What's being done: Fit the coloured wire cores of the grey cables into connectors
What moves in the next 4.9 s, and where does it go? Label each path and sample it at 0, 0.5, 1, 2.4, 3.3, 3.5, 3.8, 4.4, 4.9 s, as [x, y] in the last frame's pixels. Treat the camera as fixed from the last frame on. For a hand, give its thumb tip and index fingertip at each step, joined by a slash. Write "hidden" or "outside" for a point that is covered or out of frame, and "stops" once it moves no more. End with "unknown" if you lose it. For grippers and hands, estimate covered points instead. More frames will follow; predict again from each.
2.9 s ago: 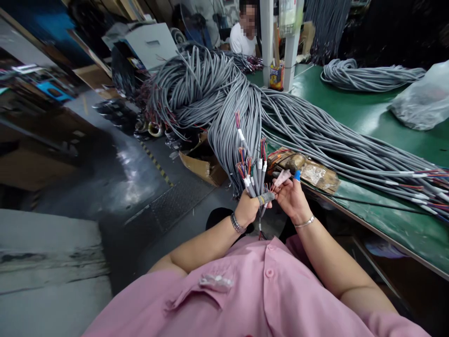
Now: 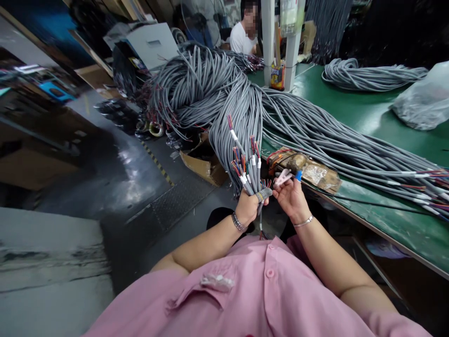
bunch of grey cables with coloured wire ends: [250, 179] [249, 181] [246, 177] [248, 182] [219, 192] [220, 188] [219, 189] [226, 189] [239, 191]
left hand: [271, 189]/[266, 196] [266, 193]/[263, 202] [266, 188]/[264, 193] [266, 193]/[267, 193] [231, 189]/[236, 190] [236, 192]/[240, 190] [235, 197]/[239, 190] [240, 203]/[246, 203] [259, 214]/[258, 207]
right hand: [297, 173]/[283, 178] [277, 194]/[275, 195] [294, 173]/[282, 179] [296, 180]/[286, 186] [255, 218]/[254, 208] [249, 216]/[246, 206] [251, 216]/[246, 210] [260, 222]/[252, 214] [260, 209]/[260, 200]

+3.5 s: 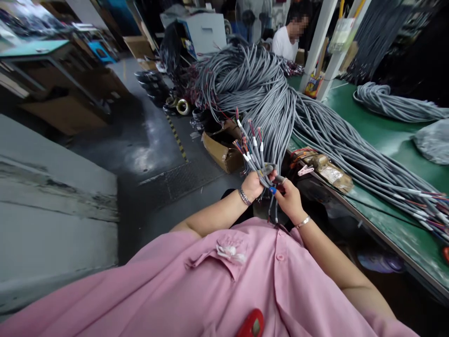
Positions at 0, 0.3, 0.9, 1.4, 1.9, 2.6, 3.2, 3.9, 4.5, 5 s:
bunch of grey cables with coloured wire ends: [257, 163] [258, 163] [262, 165] [273, 168] [280, 167] [277, 164] [274, 164] [277, 166] [278, 168] [279, 162]
left hand: [271, 168]/[274, 168] [272, 170]/[274, 167] [277, 175]/[278, 178] [287, 189]/[284, 185] [293, 185]/[287, 189] [289, 177]/[283, 183] [288, 175]/[284, 181] [289, 178]/[283, 184] [289, 183]/[283, 187] [288, 179]/[282, 178]
right hand: [274, 191]/[274, 182] [276, 191]/[274, 185] [280, 199]/[275, 192] [289, 185]/[288, 179] [295, 180]/[294, 181] [294, 178]/[292, 179] [293, 179]/[292, 181] [293, 180]/[292, 182] [294, 181]/[294, 184] [314, 175]/[303, 177]

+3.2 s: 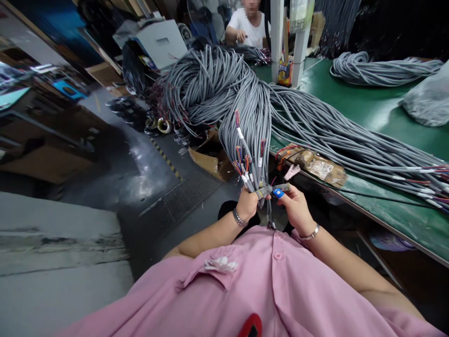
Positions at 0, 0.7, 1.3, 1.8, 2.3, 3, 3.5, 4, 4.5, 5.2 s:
bunch of grey cables with coloured wire ends: [253, 178] [257, 179] [260, 180] [259, 174] [269, 166] [277, 166] [267, 174] [270, 174] [266, 176] [269, 175]
left hand: [270, 188]/[268, 194] [273, 190]/[269, 196] [275, 195]/[270, 200] [272, 191]/[267, 190] [274, 189]/[271, 188] [280, 187]/[278, 187] [285, 189]/[278, 190] stops
right hand: [276, 191]/[277, 192] [278, 190]/[278, 192] [279, 191]/[281, 194] [300, 177]/[290, 181] unknown

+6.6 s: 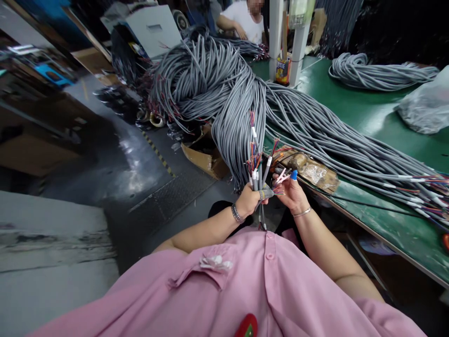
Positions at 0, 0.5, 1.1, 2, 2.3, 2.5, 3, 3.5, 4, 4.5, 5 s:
bunch of grey cables with coloured wire ends: [259, 177] [257, 178] [252, 180] [254, 184] [269, 189] [256, 187] [253, 187] [251, 183] [249, 181] stops
left hand: [274, 191]/[268, 196] [273, 192]/[267, 197] [271, 190]/[265, 194] [271, 198]/[266, 201] [274, 208]/[269, 208] [270, 200]/[266, 204] [268, 200]/[266, 202] [267, 195]/[265, 198] [265, 190]/[264, 195] stops
right hand: [290, 171]/[284, 177] [296, 170]/[282, 176] [294, 175]/[283, 180] [276, 191]/[274, 192] [271, 199]/[270, 199] [274, 200]/[273, 196] [267, 193]/[269, 195] [267, 190]/[267, 190] [271, 189]/[271, 192] [272, 191]/[273, 191] [271, 196]/[273, 198]

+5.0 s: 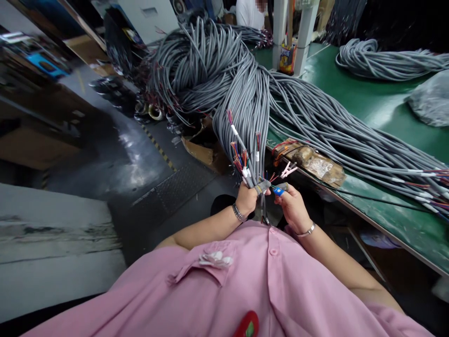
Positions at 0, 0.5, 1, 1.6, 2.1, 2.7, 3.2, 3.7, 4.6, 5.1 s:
bunch of grey cables with coloured wire ends: [251, 174] [251, 175] [254, 176] [255, 176] [255, 177] [255, 176] [265, 168] [266, 168] [258, 173] [261, 171]
left hand: [268, 182]/[268, 187] [268, 184]/[266, 190] [270, 187]/[264, 193] [270, 189]/[265, 195] [269, 193]/[265, 194] [270, 192]/[265, 192] [280, 187]/[272, 190] stops
right hand: [276, 190]/[278, 193] [274, 184]/[275, 185] [279, 188]/[278, 185] [276, 189]/[280, 183] [274, 189]/[276, 184] [292, 177]/[283, 180] [298, 167]/[287, 170] stops

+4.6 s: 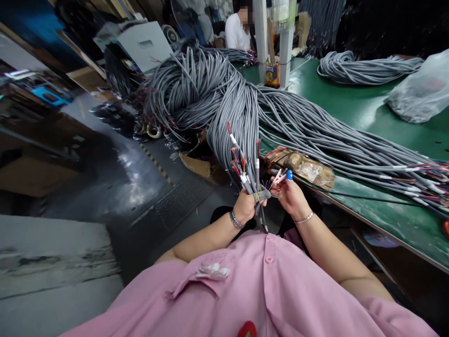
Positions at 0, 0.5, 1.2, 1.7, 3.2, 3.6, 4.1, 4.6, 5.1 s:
bunch of grey cables with coloured wire ends: [250, 182] [253, 180] [249, 180] [250, 180] [250, 187] [263, 187] [249, 181] [253, 179] [252, 184]
left hand: [269, 193]/[263, 198] [271, 193]/[264, 197] [268, 189]/[264, 196] [268, 190]/[264, 196] [267, 195]/[265, 202] [272, 204]/[269, 205] [267, 193]/[264, 194] [271, 190]/[266, 195] [269, 195]/[266, 201]
right hand: [289, 173]/[278, 177] [290, 173]/[279, 177] [290, 172]/[281, 180] [290, 171]/[279, 175] [274, 191]/[271, 191] [270, 199]/[269, 197] [288, 175]/[276, 181] [286, 172]/[278, 176] [284, 180]/[275, 185]

